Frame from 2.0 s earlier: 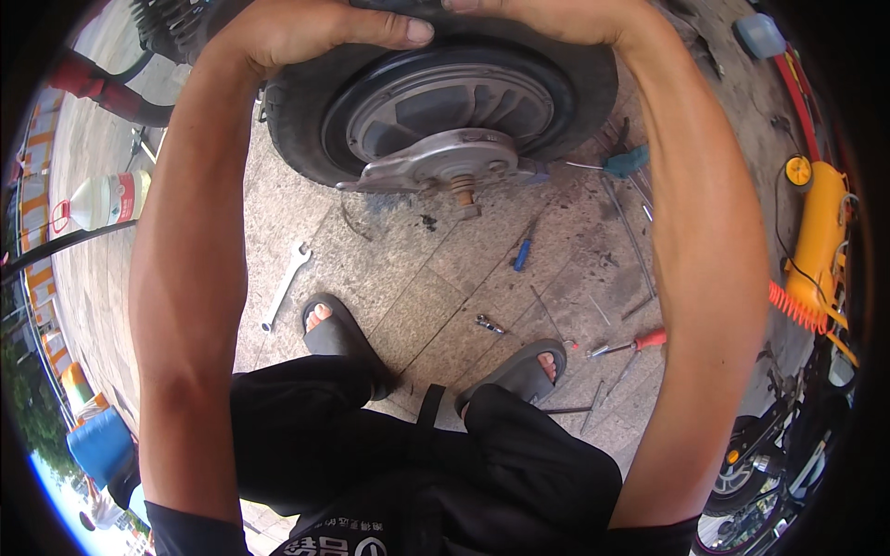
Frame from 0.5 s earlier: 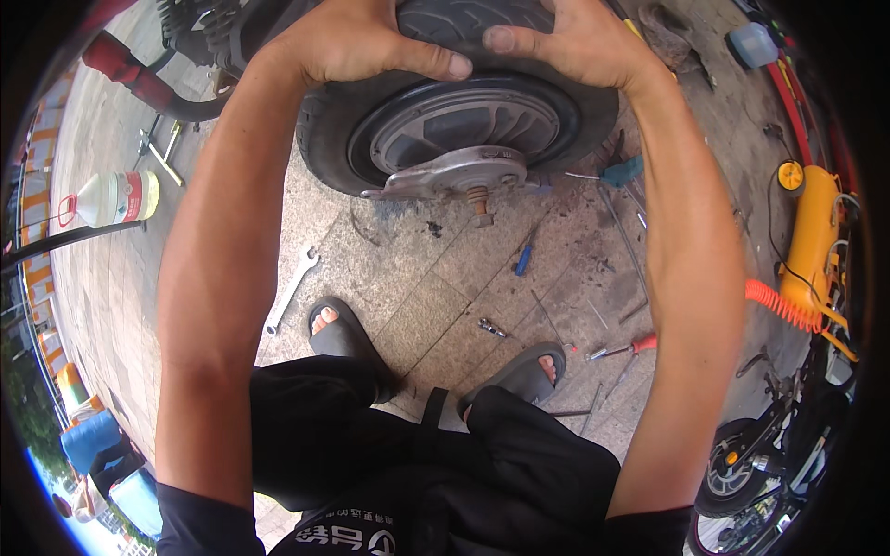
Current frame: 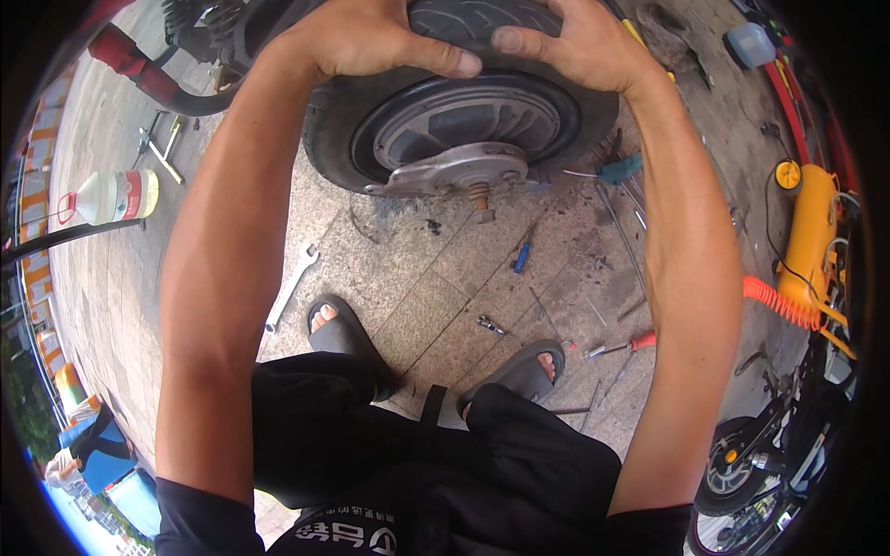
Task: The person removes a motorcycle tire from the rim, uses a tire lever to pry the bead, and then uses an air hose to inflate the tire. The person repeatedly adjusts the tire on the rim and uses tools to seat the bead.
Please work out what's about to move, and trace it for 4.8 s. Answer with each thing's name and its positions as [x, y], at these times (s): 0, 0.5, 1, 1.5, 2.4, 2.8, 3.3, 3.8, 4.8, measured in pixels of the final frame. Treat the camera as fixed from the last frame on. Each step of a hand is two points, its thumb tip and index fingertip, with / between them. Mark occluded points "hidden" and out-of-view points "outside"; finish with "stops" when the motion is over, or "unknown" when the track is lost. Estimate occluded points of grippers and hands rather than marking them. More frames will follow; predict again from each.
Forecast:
flat steel tire lever: hidden hidden hidden hidden hidden [608, 171] [608, 171] [606, 173] [681, 138]
left hand: [471, 76]/[440, 41] [449, 66]/[415, 39] [445, 65]/[413, 33] [460, 67]/[422, 34] [433, 55]/[403, 1] [408, 34]/outside [394, 43]/outside [404, 48]/[374, 1] [463, 61]/[457, 17]
right hand: [490, 49]/[513, 11] [469, 38]/[493, 17] [466, 36]/[492, 13] [474, 43]/[499, 11] [614, 205]/[620, 193] [630, 321]/[632, 317] [618, 207]/[627, 193] [617, 211]/[627, 200] [783, 261]/[770, 207]

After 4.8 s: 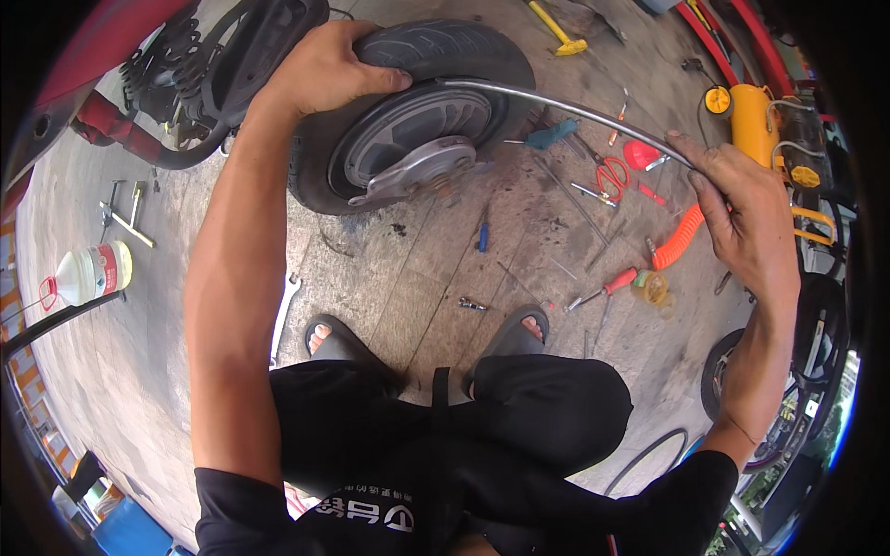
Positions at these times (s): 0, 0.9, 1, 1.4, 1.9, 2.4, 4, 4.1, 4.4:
motorcycle wheel with black tire: [407, 122] [412, 122] [410, 121] [409, 119] [409, 118] [408, 116] [435, 113] stops
flat steel tire lever: [584, 111] [525, 50] [534, 80] [526, 64] [522, 23] [528, 93] [385, 176] stops
left hand: [401, 85]/[387, 44] [414, 72]/[392, 50] [414, 71]/[390, 46] [415, 69]/[390, 40] [408, 69]/[385, 42] [413, 65]/[392, 40] [402, 77]/[376, 1] [403, 75]/[378, 0] [394, 68]/[365, 3]
right hand: [701, 178]/[678, 140] [637, 54]/[587, 24] [648, 107]/[623, 77] [645, 88]/[629, 59] [644, 29]/[617, 2] [641, 146]/[648, 123] [377, 262]/[393, 238] stops

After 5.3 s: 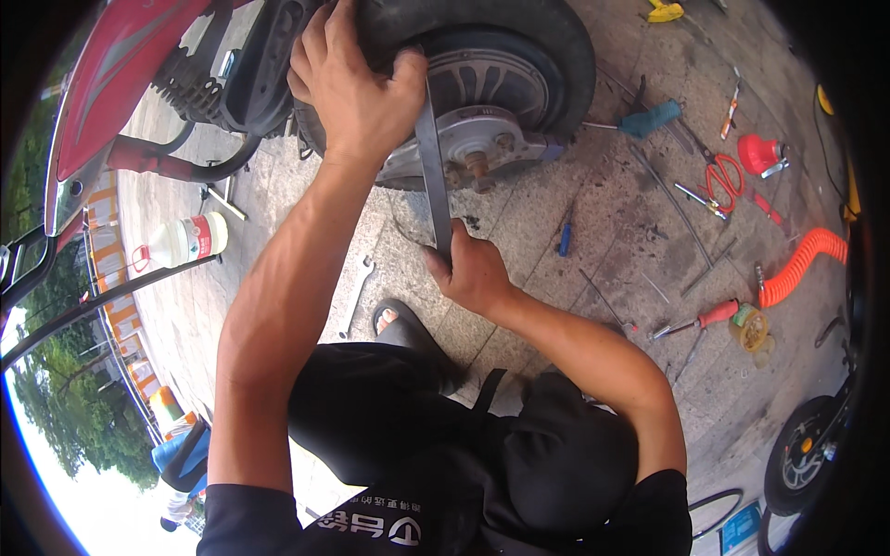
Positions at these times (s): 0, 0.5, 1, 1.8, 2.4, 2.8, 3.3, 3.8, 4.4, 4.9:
motorcycle wheel with black tire: [456, 88] [453, 88] [451, 85] [447, 85] [448, 84] [449, 82] [449, 85] [459, 82] [449, 82] [437, 79]
flat steel tire lever: [432, 167] [433, 168] [435, 166] [441, 187] [444, 190] [441, 182] [438, 172] [431, 183] [443, 192] [445, 175]
left hand: [399, 57]/outside [403, 54]/outside [431, 74]/[406, 16] [459, 107]/[438, 44] [461, 109]/[437, 36] [460, 108]/[436, 39] [435, 89]/[416, 43] [461, 66]/[428, 45] [428, 33]/[434, 37] [445, 20]/[442, 28]

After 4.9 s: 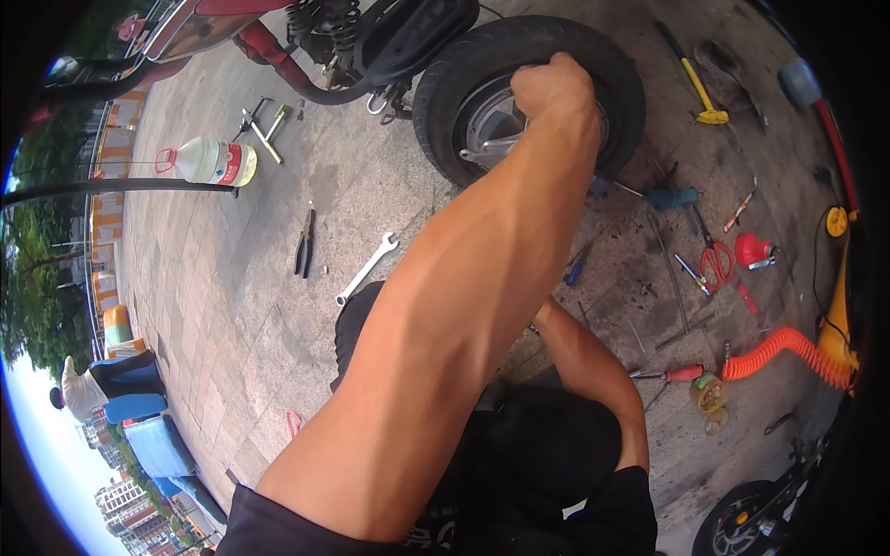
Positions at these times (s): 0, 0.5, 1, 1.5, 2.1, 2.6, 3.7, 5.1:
motorcycle wheel with black tire: [528, 107] [550, 116] [560, 128] [573, 146] [557, 138] [554, 135] [542, 123] [524, 126]
flat steel tire lever: [500, 185] [509, 170] [508, 196] [409, 233] [391, 214] [390, 210] [364, 199] [272, 162]
dark steel tire lever: hidden hidden [678, 177] [678, 177] [678, 177] [678, 177] [683, 165] [611, 207]
teal electric screwdriver: [670, 199] [670, 199] [670, 199] [670, 199] [645, 227] [635, 287] stops
left hand: [554, 65]/[548, 70] [529, 83]/[499, 11] [489, 125]/[551, 37] [510, 116]/[538, 72] [479, 116]/[475, 64] [477, 120]/[471, 59] [472, 110]/[475, 56] [383, 130]/[429, 113]
right hand: [477, 247]/[484, 229] [473, 242]/[492, 236] [480, 290]/[494, 283] [540, 320]/[530, 299] [645, 252]/[649, 222] [674, 209]/[677, 200] [760, 219]/[745, 185] [648, 281]/[645, 265]

